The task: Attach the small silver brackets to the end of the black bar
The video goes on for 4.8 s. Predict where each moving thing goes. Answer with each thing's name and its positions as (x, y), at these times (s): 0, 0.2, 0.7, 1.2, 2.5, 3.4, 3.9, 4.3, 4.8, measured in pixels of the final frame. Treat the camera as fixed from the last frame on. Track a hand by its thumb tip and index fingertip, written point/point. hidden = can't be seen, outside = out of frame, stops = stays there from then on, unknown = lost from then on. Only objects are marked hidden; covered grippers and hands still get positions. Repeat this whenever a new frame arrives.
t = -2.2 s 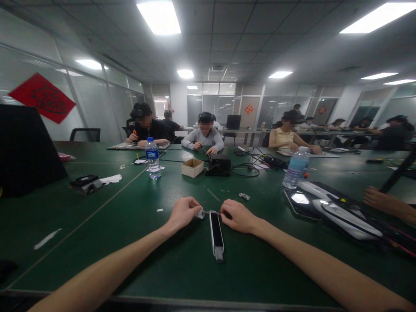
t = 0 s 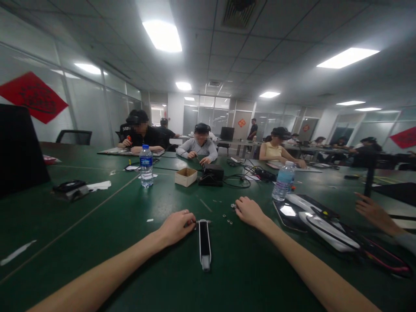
small silver bracket: (234, 206) (234, 202) (218, 221) (214, 222) (215, 222) (217, 227) (217, 226) (217, 226) (215, 223)
left hand: (194, 223)/(195, 224) (194, 223)/(195, 224) (193, 223)/(195, 224) (194, 223)/(195, 224) (195, 220)/(196, 221) (204, 231)/(205, 228) (203, 230)/(205, 228) (203, 231)/(204, 229) (195, 221)/(194, 221)
right hand: (237, 207)/(238, 207) (236, 204)/(236, 204) (219, 223)/(216, 221) (209, 227)/(210, 222) (225, 214)/(222, 212) (205, 227)/(205, 226) (206, 229)/(206, 225) (206, 228)/(206, 225) (216, 219)/(213, 217)

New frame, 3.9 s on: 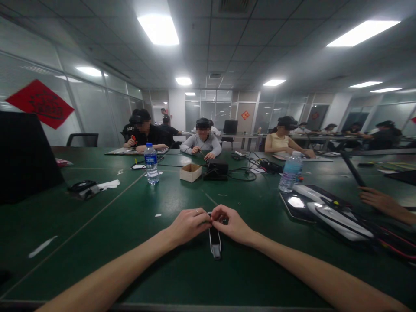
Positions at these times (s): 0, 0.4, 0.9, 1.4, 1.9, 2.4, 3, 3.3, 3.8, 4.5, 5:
left hand: (209, 224)/(211, 222) (209, 224)/(211, 223) (201, 215)/(200, 215) (204, 215)/(203, 215) (204, 219)/(206, 210) (203, 217)/(203, 211) (203, 216)/(202, 217) stops
right hand: (211, 223)/(212, 218) (212, 222)/(212, 219) (222, 213)/(218, 211) (221, 216)/(217, 215) (221, 216)/(216, 215) (243, 198)/(239, 196) (236, 203)/(234, 205) (223, 212)/(221, 213) (222, 213)/(219, 213) (221, 216)/(219, 215) (224, 209)/(221, 208)

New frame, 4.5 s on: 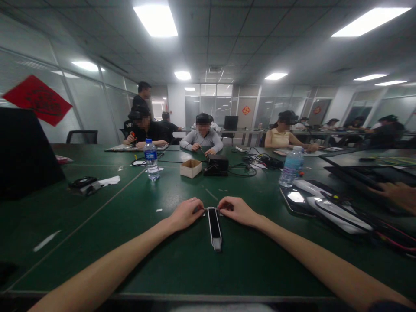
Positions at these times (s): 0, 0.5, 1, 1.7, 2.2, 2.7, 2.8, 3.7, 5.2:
right hand: (221, 211)/(219, 210) (225, 204)/(221, 203) (235, 207)/(233, 207) (222, 211)/(220, 208) (221, 209)/(220, 209) (221, 208)/(220, 209) (221, 210)/(220, 208) (221, 210)/(220, 208) (230, 207)/(227, 203)

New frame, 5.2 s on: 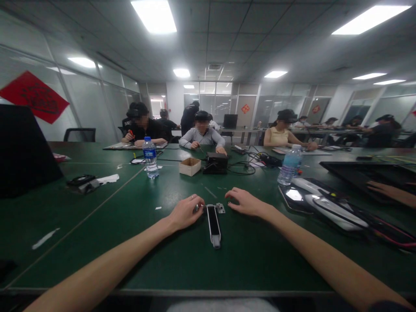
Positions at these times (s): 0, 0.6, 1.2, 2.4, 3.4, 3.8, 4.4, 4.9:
right hand: (229, 205)/(226, 201) (217, 206)/(216, 203) (221, 204)/(219, 202) (220, 209)/(218, 208) stops

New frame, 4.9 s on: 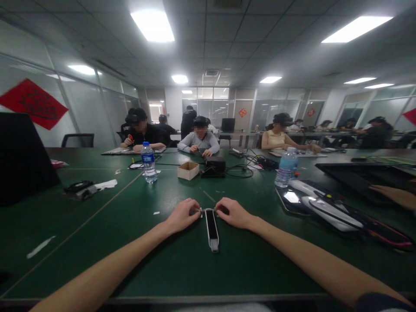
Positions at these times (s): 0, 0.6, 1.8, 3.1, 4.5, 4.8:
black bar with silver edges: (211, 229) (211, 229) (211, 229) (214, 229) (234, 216) (254, 190)
small silver bracket: (200, 213) (200, 213) (200, 213) (201, 215) (216, 203) (247, 183)
right hand: (218, 212)/(216, 212) (217, 212)/(216, 212) (218, 212)/(216, 212) (218, 212)/(214, 208) (223, 210)/(225, 208) (250, 186)/(248, 180)

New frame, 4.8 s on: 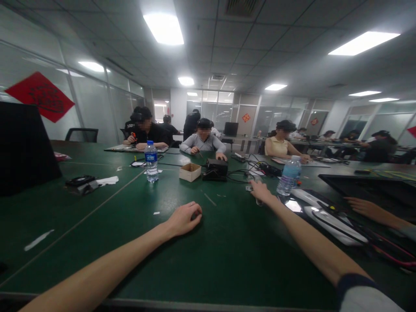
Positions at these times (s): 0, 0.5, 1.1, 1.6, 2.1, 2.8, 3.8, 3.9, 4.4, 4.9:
black bar with silver edges: (256, 196) (260, 189) (259, 186) (259, 184) (259, 184) (259, 183) (267, 195) stops
right hand: (252, 192)/(250, 185) (259, 190)/(257, 186) (259, 189)/(257, 183) (259, 189)/(257, 183) (259, 189)/(257, 182) (258, 189)/(256, 184) (258, 186)/(270, 185) stops

